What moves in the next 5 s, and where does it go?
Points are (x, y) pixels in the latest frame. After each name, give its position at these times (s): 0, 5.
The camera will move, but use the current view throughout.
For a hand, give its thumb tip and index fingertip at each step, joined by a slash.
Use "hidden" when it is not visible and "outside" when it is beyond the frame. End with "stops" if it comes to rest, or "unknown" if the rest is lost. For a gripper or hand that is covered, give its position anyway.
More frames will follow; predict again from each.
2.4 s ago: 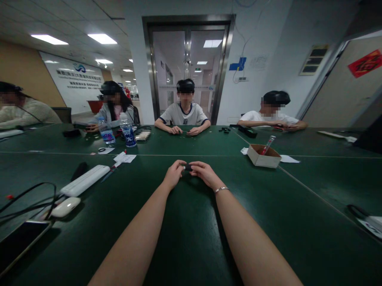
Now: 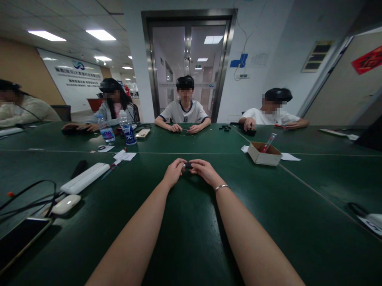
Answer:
left hand: (182, 164)/(186, 163) (191, 171)/(192, 164)

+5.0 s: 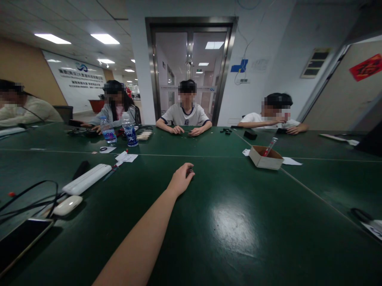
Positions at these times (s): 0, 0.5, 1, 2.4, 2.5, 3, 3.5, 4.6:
left hand: (193, 173)/(194, 166) (196, 171)/(195, 170) (189, 161)/(189, 162) (190, 165)/(189, 163) (190, 165)/(189, 163) (190, 165)/(189, 165) (190, 164)/(189, 166) (188, 162)/(187, 171)

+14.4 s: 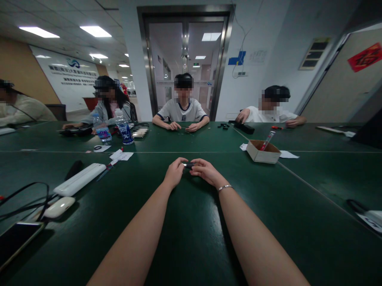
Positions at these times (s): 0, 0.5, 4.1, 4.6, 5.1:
right hand: (191, 168)/(192, 162) (188, 169)/(191, 163) (182, 172)/(183, 167) stops

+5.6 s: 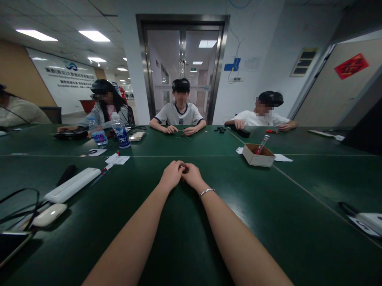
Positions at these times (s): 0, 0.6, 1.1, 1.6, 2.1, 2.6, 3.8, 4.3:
left hand: (183, 168)/(184, 166) (179, 166)/(181, 163) (178, 167)/(181, 165) (179, 165)/(180, 170) (177, 162)/(178, 175) (179, 164)/(178, 169) (178, 165)/(179, 164) (177, 164)/(179, 164)
right hand: (180, 174)/(180, 171) (182, 168)/(183, 164) stops

